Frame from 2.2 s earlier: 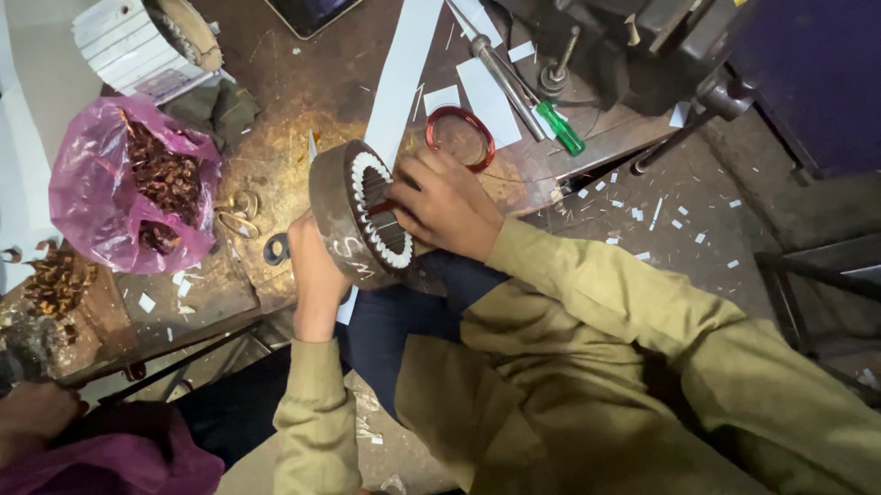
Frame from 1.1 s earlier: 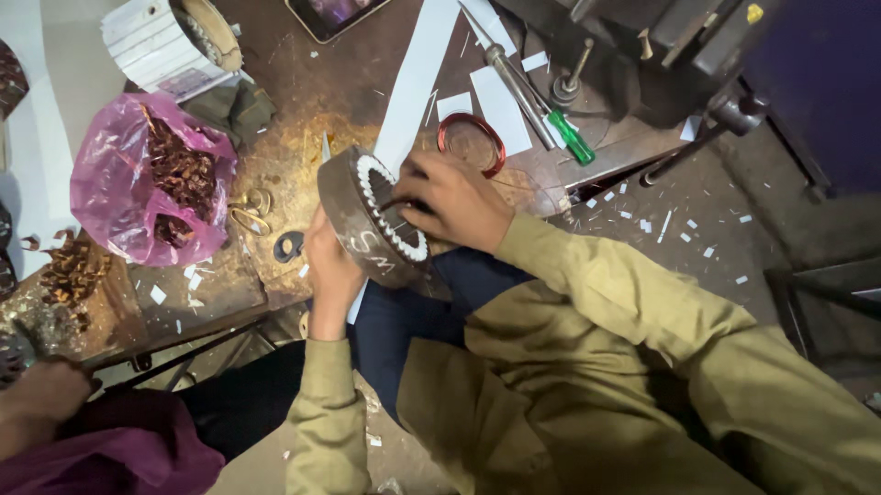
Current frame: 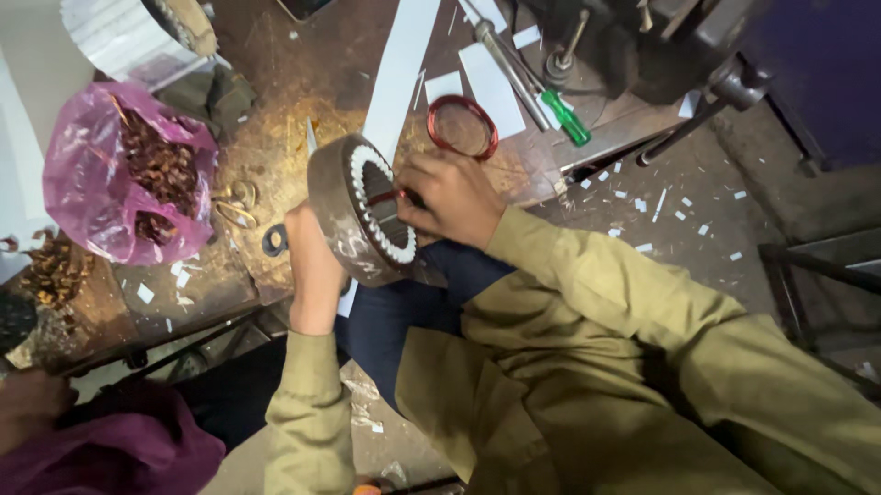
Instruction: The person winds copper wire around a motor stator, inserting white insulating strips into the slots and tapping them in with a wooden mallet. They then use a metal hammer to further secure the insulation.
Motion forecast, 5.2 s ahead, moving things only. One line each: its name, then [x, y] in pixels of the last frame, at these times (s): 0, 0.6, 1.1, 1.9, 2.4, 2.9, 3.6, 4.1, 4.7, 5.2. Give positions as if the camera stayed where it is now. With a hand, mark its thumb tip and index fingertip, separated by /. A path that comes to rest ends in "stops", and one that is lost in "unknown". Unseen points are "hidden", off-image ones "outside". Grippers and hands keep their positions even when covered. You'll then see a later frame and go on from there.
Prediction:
metal motor stator with white slot liners: [362, 210] [359, 205] [367, 222] [358, 216] [366, 213] [372, 225] [376, 208] stops
copper wire coil: [390, 197] [389, 194] [401, 203] [401, 186] [406, 186] hidden hidden [394, 209] [405, 213] [406, 211]
left hand: [363, 210]/[355, 206] [365, 213]/[355, 207] [366, 214]/[355, 205] [384, 251]/[362, 241] [368, 221]/[350, 198] [367, 234]/[359, 207] [375, 234]/[378, 221] [370, 221]/[362, 195] [440, 264]/[366, 213] [439, 262]/[374, 216]
right hand: [401, 207]/[401, 189] [407, 203]/[408, 184] [408, 207]/[410, 191] [407, 186]/[413, 179] [414, 190]/[413, 169] [401, 221]/[387, 209] [432, 220]/[404, 202] [403, 211]/[392, 195] [423, 238]/[407, 219] [414, 201]/[422, 191]

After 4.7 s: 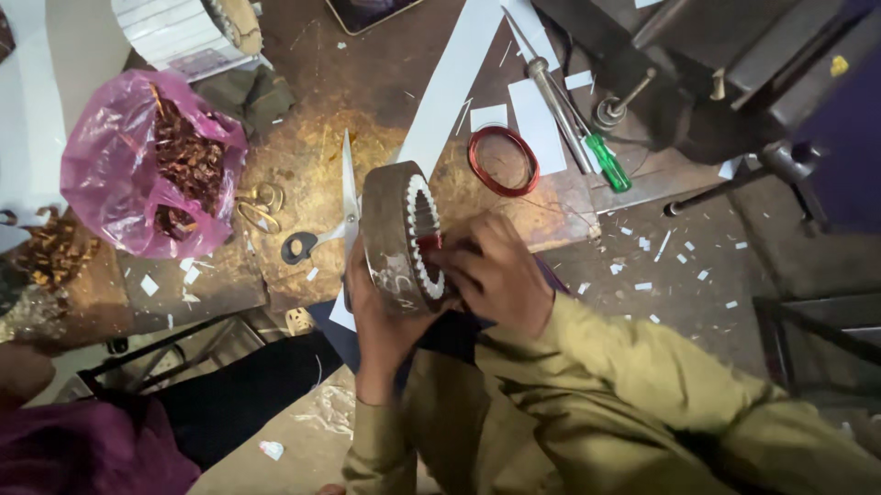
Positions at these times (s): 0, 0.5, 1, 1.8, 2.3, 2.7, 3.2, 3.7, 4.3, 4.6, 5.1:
metal motor stator with white slot liners: [402, 238] [401, 236] [398, 236] [405, 235] [405, 232] [403, 234] [405, 241] [401, 239] [406, 227] [404, 220] [393, 237]
left hand: [457, 296]/[388, 238] [454, 292]/[395, 240] [449, 295]/[413, 252] [457, 297]/[391, 234] [440, 313]/[407, 254] [378, 253]/[378, 225] [383, 251]/[396, 232] [386, 232]/[382, 227] [381, 216]/[383, 215] [399, 222]/[393, 219] [390, 221]/[384, 220]
right hand: [446, 271]/[433, 252] [440, 232]/[448, 222] [432, 238]/[434, 226] [450, 253]/[436, 241] [450, 239]/[447, 210] [441, 239]/[441, 224] [433, 240]/[429, 229] [438, 246]/[433, 227] [449, 235]/[453, 215] stops

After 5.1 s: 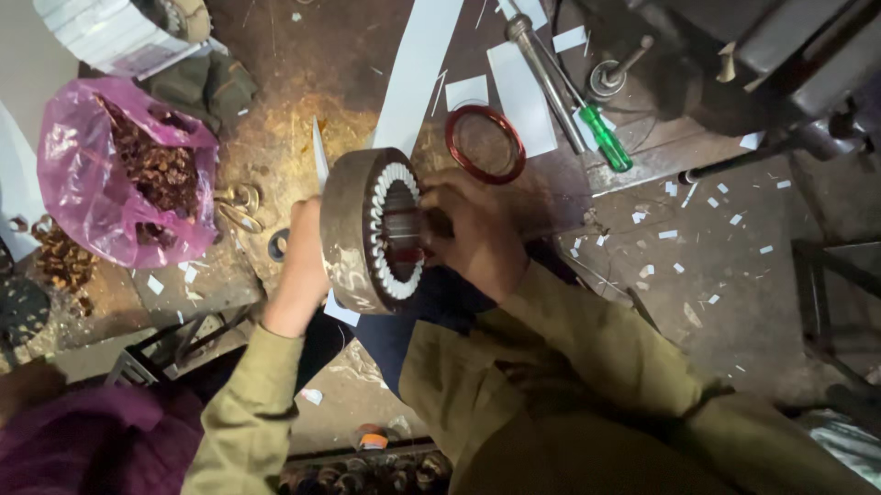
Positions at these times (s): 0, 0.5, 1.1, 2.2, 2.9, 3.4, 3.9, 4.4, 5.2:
metal motor stator with white slot liners: [372, 231] [381, 229] [383, 210] [391, 221] [379, 214] [377, 221] [384, 217] [372, 226] [374, 222]
copper wire coil: [409, 237] [411, 231] [414, 227] [426, 241] [406, 237] [411, 236] [418, 228] [407, 230] [408, 235]
left hand: [367, 214]/[361, 212] [368, 216]/[360, 215] [378, 218]/[366, 203] [361, 217]/[372, 198] [367, 209]/[359, 207] [367, 213]/[358, 209] [373, 220]/[363, 207] [354, 208]/[347, 208] [364, 230]/[354, 218]
right hand: [427, 229]/[430, 205] [427, 216]/[427, 202] [427, 210]/[428, 194] [434, 224]/[440, 209] [430, 219]/[432, 201] [427, 223]/[427, 200] [431, 212]/[438, 189] [418, 225]/[424, 193] [419, 248]/[433, 212]

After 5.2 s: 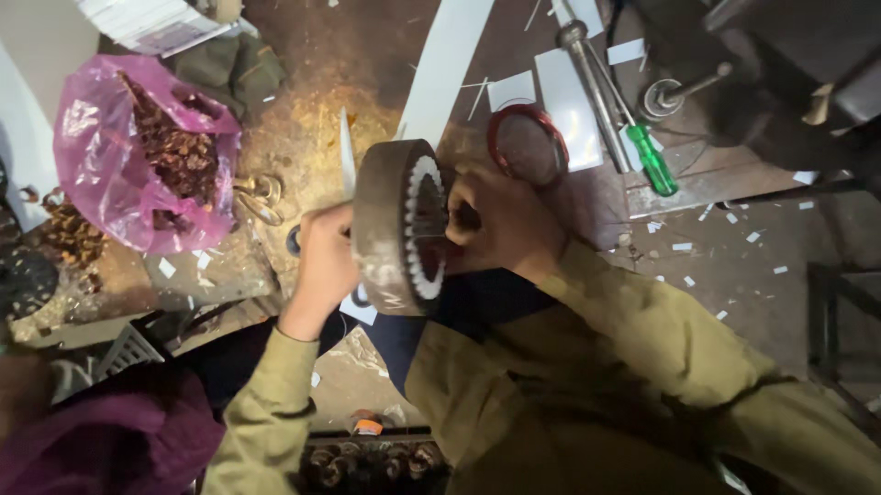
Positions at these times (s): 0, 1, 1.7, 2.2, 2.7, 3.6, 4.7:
metal motor stator with white slot liners: [399, 227] [382, 255] [414, 244] [405, 247] [401, 235] stops
copper wire coil: [434, 243] [418, 261] [450, 247] [424, 269] [431, 261] [436, 262] [435, 251]
left hand: [389, 235]/[379, 221] [389, 244]/[386, 223] [393, 228]/[390, 209] [393, 233]/[387, 219] [393, 237]/[395, 222] [392, 215]/[373, 223] [388, 226]/[389, 218]
right hand: [445, 257]/[462, 221] [448, 237]/[440, 212] [451, 223]/[456, 204] [444, 253]/[432, 232] [444, 234]/[434, 208] [455, 229]/[460, 207] [460, 220]/[459, 206]

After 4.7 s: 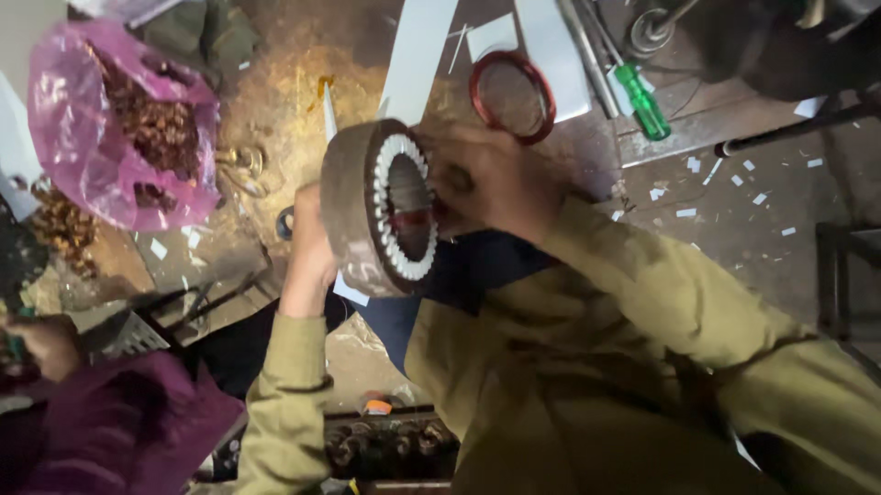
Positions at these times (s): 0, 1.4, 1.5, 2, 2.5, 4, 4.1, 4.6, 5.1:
metal motor stator with white slot liners: [379, 208] [388, 234] [380, 227] [380, 206] [389, 217] [388, 213] stops
copper wire coil: [416, 217] [417, 222] [413, 218] [418, 196] [417, 222] [418, 221] [421, 218] [421, 222] [425, 229]
left hand: [369, 198]/[369, 190] [367, 209]/[328, 188] [358, 203]/[298, 163] [367, 212]/[330, 175] [378, 225]/[369, 201] [388, 234]/[379, 215] [389, 229]/[385, 210] [378, 225]/[370, 196] [376, 223]/[377, 204]
right hand: [439, 184]/[436, 169] [418, 216]/[421, 162] [418, 229]/[420, 173] [426, 203]/[421, 159] [424, 211]/[414, 196] [431, 200]/[428, 168] [417, 199]/[417, 176] [439, 205]/[423, 184] [431, 196]/[409, 159]

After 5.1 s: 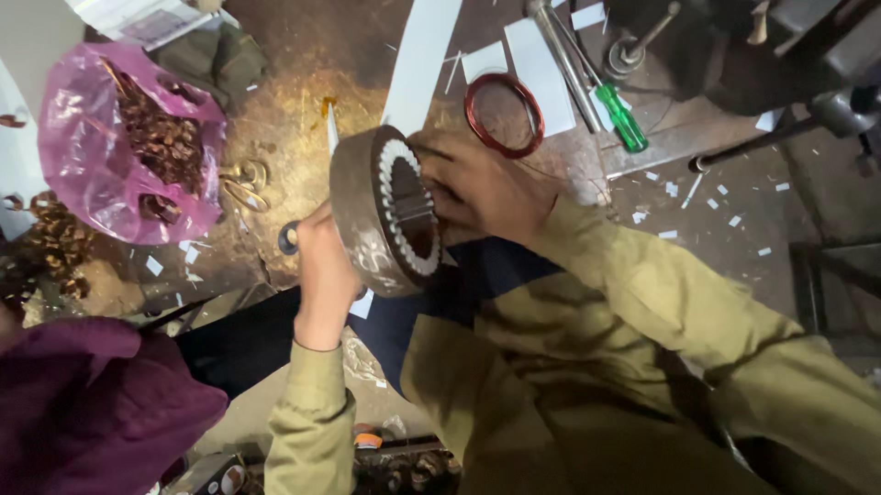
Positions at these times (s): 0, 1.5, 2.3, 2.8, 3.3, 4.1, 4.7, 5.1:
metal motor stator with white slot liners: [384, 210] [384, 215] [389, 210] [394, 210] [402, 213] [399, 201] [399, 200] [398, 211]
copper wire coil: [420, 228] [427, 212] [416, 219] [421, 208] [428, 208] [435, 194] [423, 201] [426, 207]
right hand: [426, 198]/[406, 161] [430, 185]/[432, 165] [414, 220]/[407, 201] [425, 205]/[434, 195] [433, 200]/[435, 185] [776, 269]/[704, 381] [444, 204]/[447, 178] [433, 210]/[419, 197]

